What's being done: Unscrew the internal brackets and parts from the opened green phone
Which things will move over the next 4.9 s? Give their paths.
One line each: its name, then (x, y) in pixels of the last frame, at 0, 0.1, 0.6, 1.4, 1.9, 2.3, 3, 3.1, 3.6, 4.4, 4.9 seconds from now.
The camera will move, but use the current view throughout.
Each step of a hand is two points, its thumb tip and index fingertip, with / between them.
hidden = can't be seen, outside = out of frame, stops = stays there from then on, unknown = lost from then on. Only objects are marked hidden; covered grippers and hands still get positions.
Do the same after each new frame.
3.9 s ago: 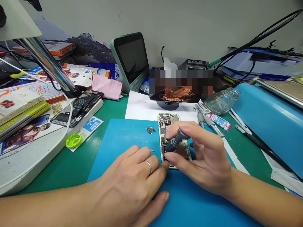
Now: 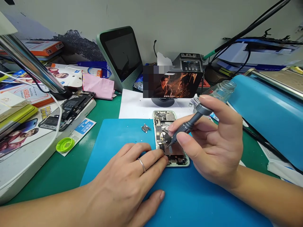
dark gray precision screwdriver: (187, 125) (189, 126) (193, 127) (192, 127) (191, 127) (188, 133) (186, 199) (181, 205) (206, 119) (198, 116) (198, 116)
left hand: (165, 187)/(171, 162) (164, 185)/(171, 160) (164, 182)/(171, 160) (163, 183)/(172, 161) (159, 182)/(165, 161) (160, 180)/(169, 163) (158, 181)/(160, 180) (158, 183)/(160, 184) (160, 183)/(172, 167) (161, 185)/(171, 169) (161, 186)/(171, 170)
right hand: (180, 133)/(201, 99) (179, 134)/(200, 99) (183, 134)/(210, 99) (182, 134)/(208, 99) (184, 134)/(205, 101) (180, 142)/(201, 108) (174, 180)/(164, 179) (178, 188)/(164, 183) (213, 118)/(197, 116) (223, 113)/(207, 117) (224, 120)/(208, 120)

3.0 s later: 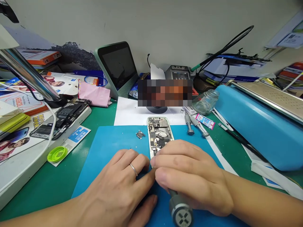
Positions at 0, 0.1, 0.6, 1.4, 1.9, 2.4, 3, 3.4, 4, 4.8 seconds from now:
dark gray precision screwdriver: (176, 201) (172, 207) (195, 125) (188, 122) stops
light gray precision screwdriver: hidden hidden (209, 129) (209, 129) (211, 126) (214, 126) hidden hidden (218, 169) (168, 159)
left hand: (151, 187)/(153, 186) (152, 188)/(153, 190) (153, 189)/(164, 171) (154, 191)/(164, 173) (154, 191)/(164, 175) (153, 191)/(165, 173) (155, 195)/(162, 174) (154, 194)/(159, 178) (154, 194)/(162, 177) (157, 197)/(156, 182)
right hand: (165, 183)/(155, 182) (168, 190)/(155, 186) (200, 123)/(186, 122) (209, 119)/(196, 123) (210, 125)/(197, 126) (207, 130)/(208, 130) (244, 141)/(241, 120) (208, 150)/(224, 151) (194, 156)/(208, 144) (168, 159)/(176, 137)

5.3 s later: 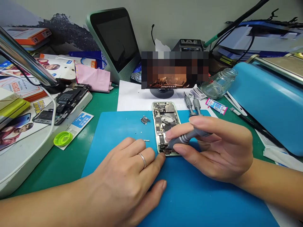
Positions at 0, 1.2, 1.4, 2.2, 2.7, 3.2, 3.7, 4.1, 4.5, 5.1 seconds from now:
light gray precision screwdriver: (185, 138) (179, 145) (179, 144) (178, 140) (179, 141) (179, 139) (180, 141) (179, 139) (178, 139) (179, 137)
left hand: (166, 178)/(167, 159) (165, 177)/(164, 166) (165, 176)/(166, 164) (165, 179)/(165, 163) (166, 178)/(165, 162) stops
right hand: (176, 144)/(185, 116) (175, 154)/(184, 125) (176, 153)/(184, 128) (178, 146)/(185, 120) (178, 146)/(180, 123) (173, 147)/(182, 121) (176, 149)/(183, 120) (173, 152)/(185, 119) (175, 149)/(186, 116) (174, 146)/(187, 112)

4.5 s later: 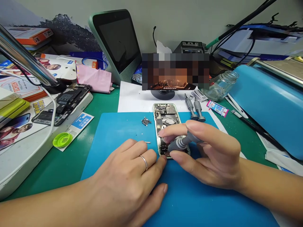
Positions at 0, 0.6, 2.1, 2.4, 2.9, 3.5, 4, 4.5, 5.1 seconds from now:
light gray precision screwdriver: (181, 143) (182, 140) (198, 137) (198, 141) (204, 143) (203, 142) (206, 139) (202, 136) (200, 147)
left hand: (167, 180)/(166, 164) (166, 181)/(167, 163) (171, 190)/(179, 156) (173, 191)/(179, 153) (175, 199)/(176, 154) (172, 194)/(176, 153) (173, 191)/(177, 155) (167, 177)/(172, 154) (166, 174)/(170, 151)
right hand: (177, 151)/(190, 120) (175, 149)/(191, 115) (184, 147)/(215, 112) (186, 150)/(223, 118) unknown

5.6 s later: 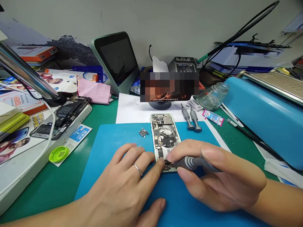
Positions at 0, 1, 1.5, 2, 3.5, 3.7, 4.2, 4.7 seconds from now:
dark gray precision screwdriver: (194, 117) (194, 117) (194, 117) (194, 117) (194, 117) (194, 117) (194, 117) (201, 122)
light gray precision screwdriver: (191, 163) (190, 144) (182, 143) (182, 142) (244, 183) (224, 116) (203, 117) hidden
left hand: (162, 187)/(166, 162) (163, 190)/(166, 160) (163, 188)/(164, 165) (164, 188)/(165, 165) (163, 189)/(164, 168) (164, 193)/(165, 169) (163, 197)/(168, 171) (163, 196)/(168, 171)
right hand: (182, 166)/(197, 143) (184, 150)/(201, 119) (176, 151)/(180, 123) (176, 150)/(180, 121) (202, 155)/(200, 149) (221, 118)/(207, 114) (209, 117)/(195, 119) (186, 128)/(178, 122)

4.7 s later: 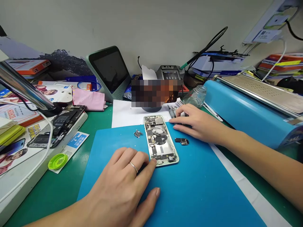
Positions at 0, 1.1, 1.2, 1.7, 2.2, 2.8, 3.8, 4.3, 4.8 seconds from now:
dark gray precision screwdriver: (179, 117) (193, 146) (191, 144) (179, 140) (171, 139) (167, 141) (168, 142) (169, 139) (198, 161)
left hand: (157, 184)/(160, 163) (156, 182)/(159, 162) (156, 182)/(159, 162) (156, 183)/(159, 162) (156, 183)/(159, 159) (156, 182)/(158, 162) (156, 181)/(157, 162) (155, 181)/(158, 161) (154, 174)/(161, 162)
right hand: (174, 125)/(168, 121) (214, 151)/(191, 136) (208, 146)/(188, 133) (179, 149)/(171, 129) (168, 149)/(177, 123) (165, 152)/(172, 128) (165, 153)/(171, 128) (165, 150)/(174, 122) (178, 168)/(195, 144)

